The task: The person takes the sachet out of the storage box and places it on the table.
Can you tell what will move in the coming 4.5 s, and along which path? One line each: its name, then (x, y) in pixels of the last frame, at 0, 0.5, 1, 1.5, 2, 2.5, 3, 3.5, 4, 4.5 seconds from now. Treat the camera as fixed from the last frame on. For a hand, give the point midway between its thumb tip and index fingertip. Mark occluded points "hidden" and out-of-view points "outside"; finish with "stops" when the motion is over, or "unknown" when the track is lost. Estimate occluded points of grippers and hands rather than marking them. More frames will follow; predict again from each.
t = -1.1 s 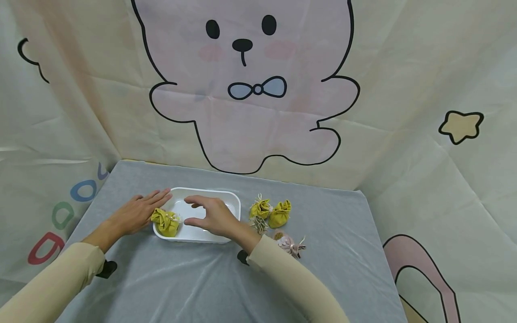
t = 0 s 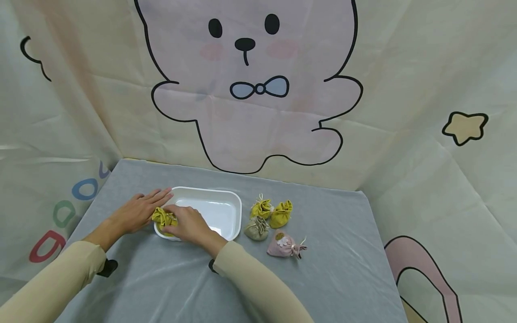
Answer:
yellow drawstring sachet: (166, 220) (163, 221) (163, 220) (163, 223) (168, 222) (175, 217) (185, 222) (208, 229) (233, 238) (247, 245)
right hand: (163, 220) (163, 223) (162, 221) (163, 219) (170, 213) (176, 207) (187, 214) (212, 222) (238, 230) (252, 239)

